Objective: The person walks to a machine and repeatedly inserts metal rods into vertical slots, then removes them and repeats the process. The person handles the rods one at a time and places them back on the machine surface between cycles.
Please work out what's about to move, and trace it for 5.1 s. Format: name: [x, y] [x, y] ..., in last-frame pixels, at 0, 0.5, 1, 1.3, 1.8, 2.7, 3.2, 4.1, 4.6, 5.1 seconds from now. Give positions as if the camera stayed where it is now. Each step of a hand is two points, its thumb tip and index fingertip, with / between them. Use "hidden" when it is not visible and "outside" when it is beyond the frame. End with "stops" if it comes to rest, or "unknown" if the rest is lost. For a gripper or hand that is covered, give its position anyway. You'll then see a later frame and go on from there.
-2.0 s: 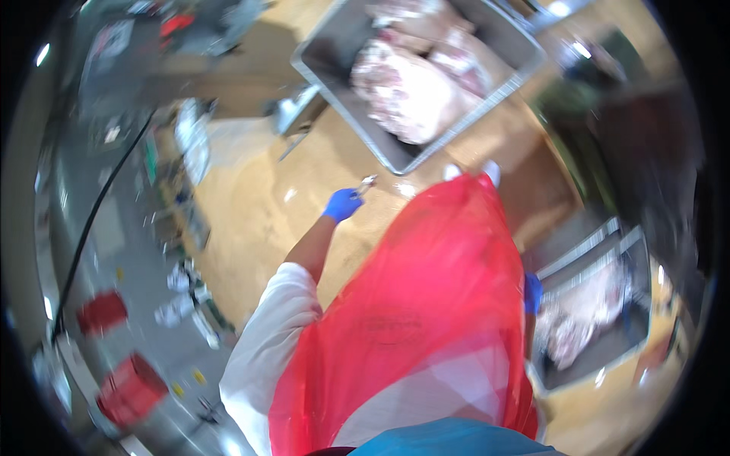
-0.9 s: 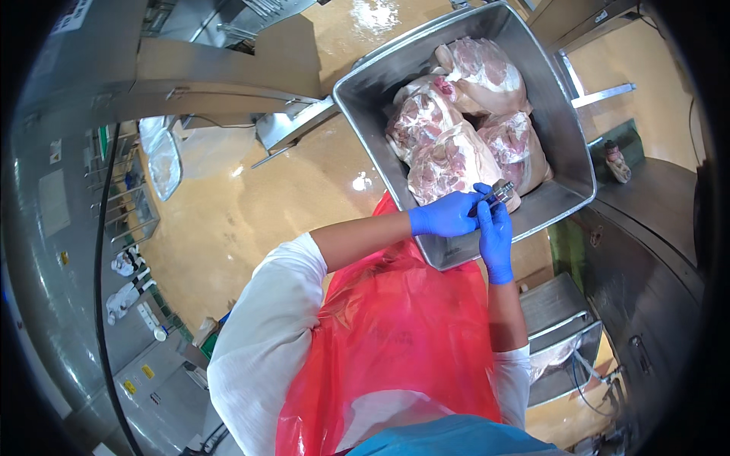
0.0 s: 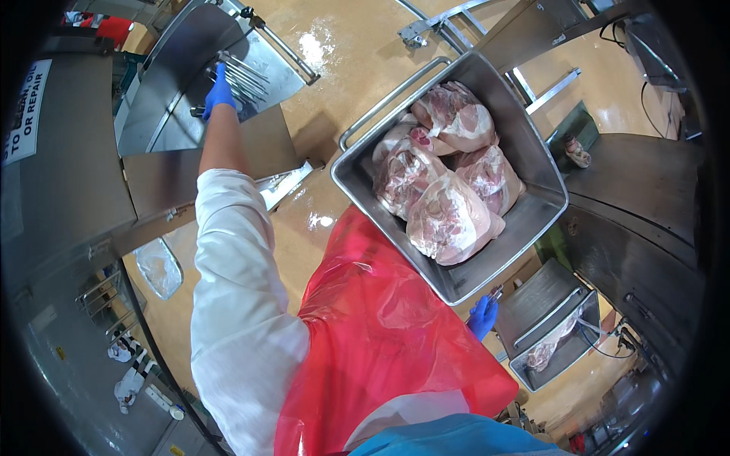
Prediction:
multi-pronged metal injector needle: [492, 301] [460, 315] [430, 352] [441, 349] [430, 379] [495, 387] [473, 398] [529, 407] hidden hidden
bunch of metal injector rods: [243, 78] [211, 57] [229, 90] [377, 157] [544, 324] [562, 379] [551, 384] [561, 393] [601, 371] [601, 342]
left hand: [231, 65]/[211, 94] [226, 58]/[221, 66] [233, 77]/[243, 81] [388, 162]/[394, 164] [545, 328]/[538, 316] [562, 384]/[560, 372] [550, 385]/[551, 378] [559, 390]/[558, 388] [598, 370]/[596, 367] [599, 338]/[599, 331]
right hand: [483, 298]/[482, 298] [454, 313]/[459, 311] [427, 349]/[425, 353] [438, 350]/[435, 353] [431, 377]/[425, 378] [495, 386]/[491, 386] [472, 395]/[469, 398] [525, 407]/[524, 409] [556, 391]/[555, 393] [587, 364]/[586, 365]

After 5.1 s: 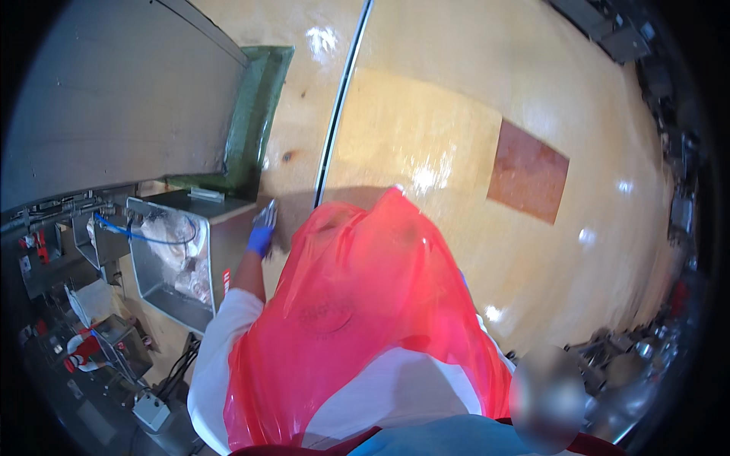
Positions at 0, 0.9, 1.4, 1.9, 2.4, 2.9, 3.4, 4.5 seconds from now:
multi-pronged metal injector needle: hidden [440, 55] outside outside outside outside outside outside
bunch of metal injector rods: [267, 223] [266, 29] [255, 39] outside outside outside outside [119, 2]
left hand: [279, 218]/[277, 207] [269, 25]/[268, 30] [257, 30]/[255, 40] outside outside outside outside [120, 0]/[120, 3]
right hand: [448, 261]/[451, 266] [428, 61]/[438, 68] outside outside outside outside outside outside

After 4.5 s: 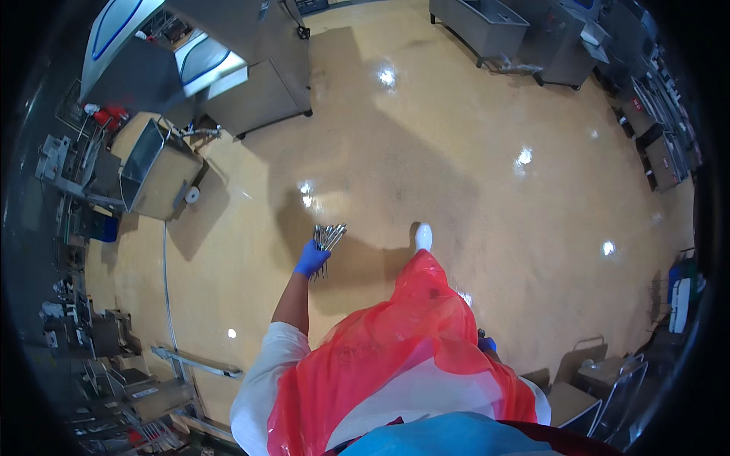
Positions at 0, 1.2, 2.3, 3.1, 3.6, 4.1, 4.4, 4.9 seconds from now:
multi-pronged metal injector needle: [481, 335] hidden hidden [291, 2] [278, 1] outside [253, 1] [240, 5]
bunch of metal injector rods: [323, 247] [312, 74] [250, 15] [250, 20] [224, 41] [226, 65] [222, 41] [222, 41]
left hand: [325, 264]/[323, 255] [315, 74]/[311, 77] [253, 15]/[247, 17] [252, 21]/[247, 21] [229, 39]/[225, 45] [223, 64]/[224, 70] [218, 22]/[218, 27] [233, 3]/[234, 7]
right hand: [479, 335]/[483, 344] [428, 103]/[442, 116] [376, 36]/[386, 39] [292, 3]/[291, 3] [279, 1]/[278, 1] outside outside/[247, 4] [239, 4]/[235, 6]

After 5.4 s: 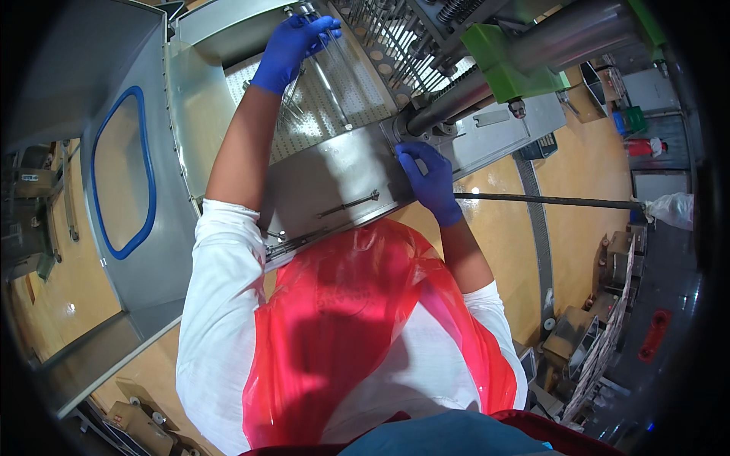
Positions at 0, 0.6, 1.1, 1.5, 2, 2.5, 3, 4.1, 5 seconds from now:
multi-pronged metal injector needle: [321, 41] [343, 25] [377, 15] [387, 21] [383, 18] [383, 24] [384, 27] [382, 39] [384, 27]
left hand: [325, 17]/[329, 18] outside [390, 16]/[382, 5] [394, 26]/[377, 11] [395, 26]/[378, 11] [393, 30]/[376, 23] [395, 33]/[377, 30] [389, 40]/[380, 38] [395, 31]/[387, 29]

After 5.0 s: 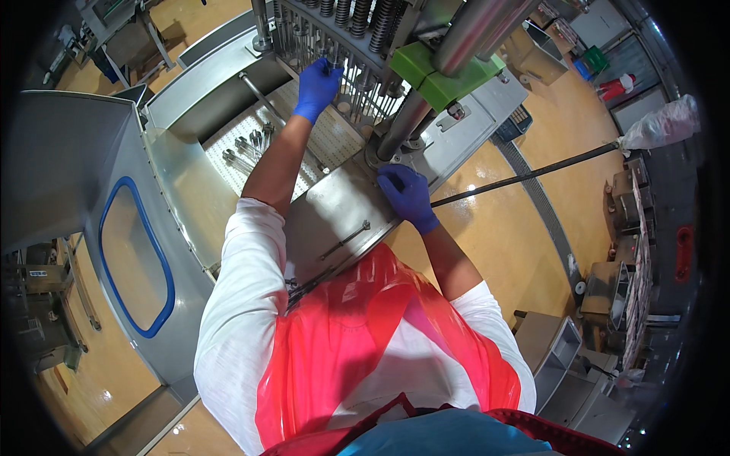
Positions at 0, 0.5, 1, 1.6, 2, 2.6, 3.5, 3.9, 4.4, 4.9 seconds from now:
multi-pronged metal injector needle: [331, 68] [331, 68] [332, 92] [324, 66] [275, 44] [319, 67] [324, 68] [339, 70] [332, 94] [330, 68]
left hand: [341, 69]/[334, 69] [342, 68]/[332, 69] [339, 82]/[328, 85] [334, 68]/[321, 72] [280, 27]/[271, 24] [332, 67]/[319, 53] [339, 68]/[324, 63] [351, 72]/[335, 63] [340, 88]/[328, 86] [346, 71]/[323, 66]

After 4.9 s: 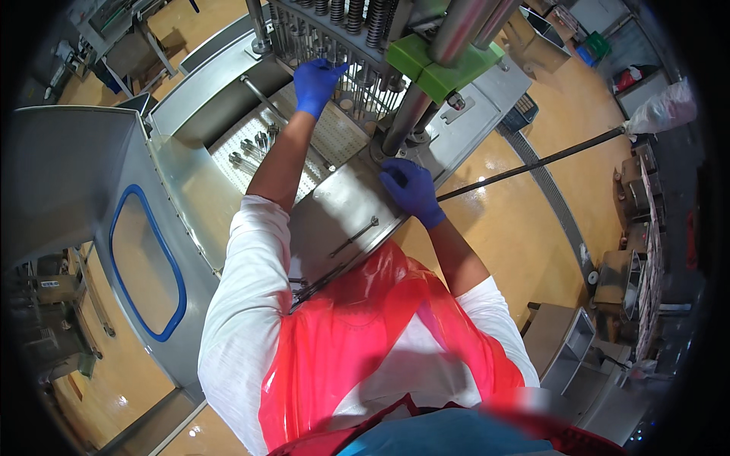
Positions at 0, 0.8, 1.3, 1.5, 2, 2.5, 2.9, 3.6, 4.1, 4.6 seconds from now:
multi-pronged metal injector needle: [332, 65] [336, 58] [331, 76] [330, 65] [273, 27] [296, 67] [306, 68] [319, 64] stops
left hand: [348, 67]/[325, 64] [349, 62]/[331, 61] [346, 71]/[330, 73] [342, 67]/[323, 75] [288, 24]/[284, 32] [298, 57]/[297, 55] [321, 65]/[311, 58] [331, 71]/[321, 64] stops

